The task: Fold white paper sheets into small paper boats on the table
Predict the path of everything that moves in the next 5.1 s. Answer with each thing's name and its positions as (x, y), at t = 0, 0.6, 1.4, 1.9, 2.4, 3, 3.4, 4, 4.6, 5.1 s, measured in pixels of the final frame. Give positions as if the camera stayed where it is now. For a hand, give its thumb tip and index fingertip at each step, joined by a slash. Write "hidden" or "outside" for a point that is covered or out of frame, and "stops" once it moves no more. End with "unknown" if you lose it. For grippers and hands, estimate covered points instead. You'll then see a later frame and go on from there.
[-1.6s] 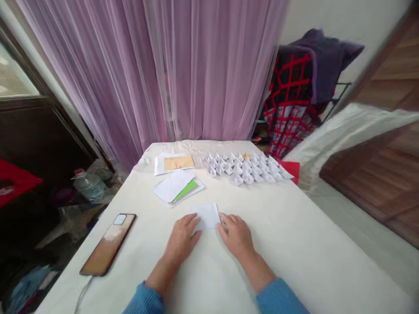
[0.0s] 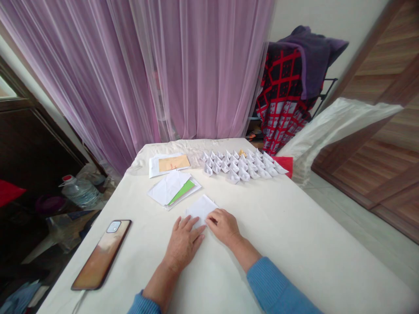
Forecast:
small folded white paper sheet: (201, 211) (202, 212) (202, 211) (202, 212) (201, 211) (200, 208) (201, 220) (203, 219) stops
left hand: (201, 235)/(205, 227) (200, 235)/(204, 230) (197, 237)/(202, 235) (193, 232)/(197, 234) (180, 225)/(181, 212) (182, 225)/(183, 210) (189, 233)/(196, 231) (193, 223)/(193, 214) (215, 246)/(213, 224) (216, 246)/(213, 222)
right hand: (210, 218)/(208, 222) (219, 209)/(220, 213) (213, 213)/(214, 218) (222, 207)/(221, 210) (206, 234)/(199, 214) (206, 223)/(197, 219) (215, 230)/(208, 231) (213, 214)/(216, 220) (212, 213)/(213, 217) (211, 212)/(213, 217)

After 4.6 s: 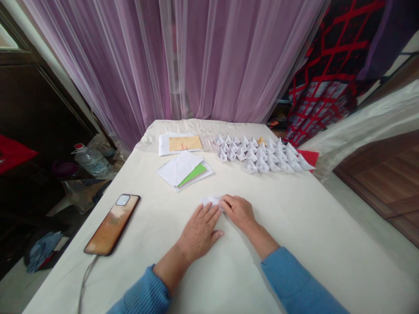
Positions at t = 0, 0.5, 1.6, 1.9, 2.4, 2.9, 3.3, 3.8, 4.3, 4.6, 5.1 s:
left hand: (223, 233)/(222, 211) (224, 234)/(223, 210) (224, 234)/(221, 211) (223, 234)/(221, 211) (222, 232)/(220, 210) (221, 232)/(219, 211) (215, 235)/(216, 212) (209, 237)/(208, 215) (207, 226)/(208, 217) (202, 214)/(201, 216) (208, 204)/(204, 206)
right hand: (222, 201)/(222, 204) (221, 200)/(222, 204) (224, 213)/(220, 202) (223, 211)/(219, 200) (224, 215)/(220, 204) (224, 223)/(220, 210) (230, 222)/(225, 212) (216, 226)/(213, 213) (221, 206)/(223, 197) (223, 203)/(223, 200) (213, 208)/(210, 203)

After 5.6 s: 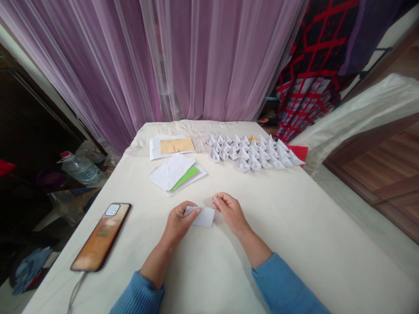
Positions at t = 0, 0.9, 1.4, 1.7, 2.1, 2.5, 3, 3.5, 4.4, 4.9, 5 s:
small folded white paper sheet: (200, 216) (198, 203) (203, 214) (203, 213) (203, 212) (200, 209) (203, 213) (204, 214) (204, 213) (209, 203) (210, 201)
left hand: (201, 210)/(197, 211) (192, 206)/(185, 191) (187, 204)/(189, 190) (194, 219)/(200, 209) (191, 212)/(198, 205) (186, 206)/(196, 203) (187, 213)/(197, 205) (197, 225)/(202, 211) (200, 230)/(201, 220) (206, 214)/(206, 207) (208, 214)/(207, 204)
right hand: (213, 197)/(213, 203) (208, 202)/(214, 209) (209, 220)/(212, 223) (207, 236)/(201, 225) (199, 237)/(197, 224) (194, 221)/(194, 210) (201, 241)/(198, 226) (204, 248)/(199, 231) (222, 221)/(216, 215) (224, 214)/(217, 204) (223, 213)/(216, 202)

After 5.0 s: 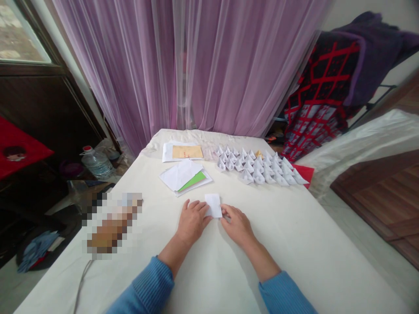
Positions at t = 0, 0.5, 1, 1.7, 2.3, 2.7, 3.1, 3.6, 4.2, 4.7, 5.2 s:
small folded white paper sheet: (213, 206) (211, 206) (211, 217) (207, 220) (214, 217) (214, 219) (213, 220) (210, 220) stops
left hand: (210, 217)/(210, 208) (207, 217)/(209, 204) (209, 212)/(200, 191) (198, 209)/(195, 190) (206, 226)/(212, 216) (209, 227)/(212, 213) (209, 226)/(212, 213) (205, 226)/(209, 210) unknown
right hand: (225, 219)/(219, 208) (218, 213)/(214, 212) (220, 204)/(216, 207) (214, 208)/(212, 209) (220, 206)/(217, 206) (220, 208)/(215, 208) (219, 212)/(213, 211) (218, 215)/(213, 214) (216, 216)/(212, 217) stops

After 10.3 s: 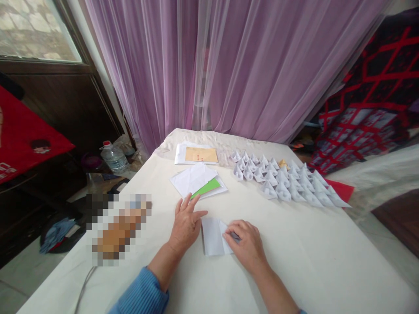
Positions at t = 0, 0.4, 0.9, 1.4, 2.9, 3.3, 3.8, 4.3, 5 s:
left hand: (195, 218)/(207, 215) (193, 219)/(207, 212) (194, 218)/(206, 214) (194, 217)/(206, 213) (208, 229)/(203, 222) (209, 231)/(207, 213) (210, 226)/(206, 205) (209, 227)/(211, 218) (211, 231)/(215, 228)

